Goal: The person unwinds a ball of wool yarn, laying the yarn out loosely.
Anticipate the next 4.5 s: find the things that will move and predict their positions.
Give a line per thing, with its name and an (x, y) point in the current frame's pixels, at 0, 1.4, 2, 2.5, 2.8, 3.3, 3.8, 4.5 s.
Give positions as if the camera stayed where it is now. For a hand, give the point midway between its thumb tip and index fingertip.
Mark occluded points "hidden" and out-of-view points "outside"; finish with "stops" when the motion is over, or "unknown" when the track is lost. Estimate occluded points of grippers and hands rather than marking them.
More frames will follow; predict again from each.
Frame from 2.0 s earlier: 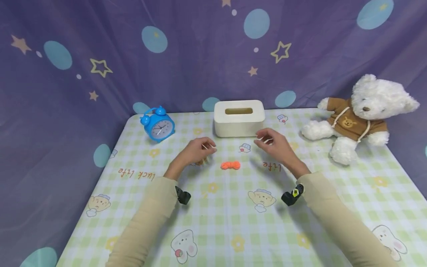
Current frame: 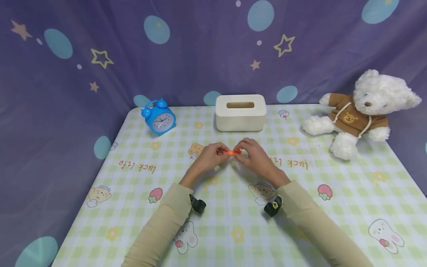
orange yarn bundle: (232, 153) (227, 144) (225, 145) (215, 143) (212, 143) (208, 141) (207, 140) (213, 140)
left hand: (226, 154) (218, 145) (214, 145) (206, 144) (203, 144) (198, 142) (197, 140) (203, 140)
right hand: (229, 153) (249, 135) (263, 133) (286, 130) (300, 131) (327, 134) (334, 143) (319, 157)

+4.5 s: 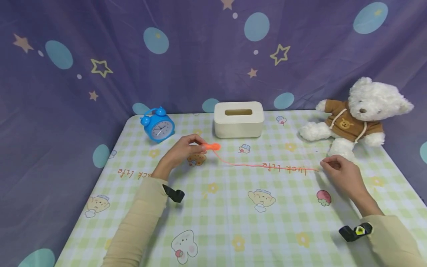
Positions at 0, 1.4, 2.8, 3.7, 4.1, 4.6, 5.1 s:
right hand: (317, 162) (217, 154) (236, 143) (258, 138) (276, 137) (304, 135) (327, 135)

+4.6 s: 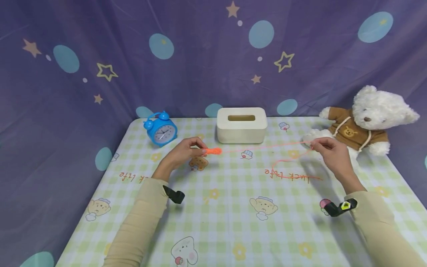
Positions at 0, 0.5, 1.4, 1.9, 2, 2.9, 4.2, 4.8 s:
right hand: (307, 142) (330, 143) (337, 160) (317, 169) (313, 165) (236, 152) (237, 145) (256, 147)

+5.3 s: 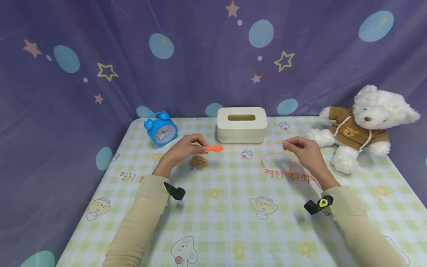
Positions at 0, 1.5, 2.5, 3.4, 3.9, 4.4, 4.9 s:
right hand: (278, 143) (329, 154) (277, 153) (219, 156) (222, 157) (240, 150) (257, 147)

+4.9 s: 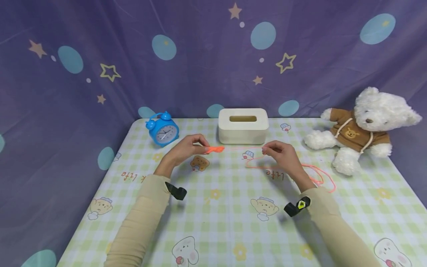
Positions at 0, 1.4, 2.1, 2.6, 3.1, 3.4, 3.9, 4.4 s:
right hand: (258, 148) (317, 145) (313, 156) (296, 157) (249, 154) (228, 157) (219, 160) (231, 159)

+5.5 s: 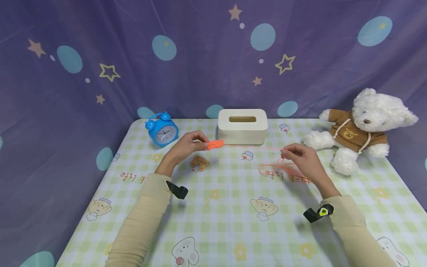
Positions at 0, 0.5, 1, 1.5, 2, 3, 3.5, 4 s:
right hand: (277, 151) (288, 152) (309, 149) (314, 157) (296, 162) (228, 152) (219, 157) (218, 160)

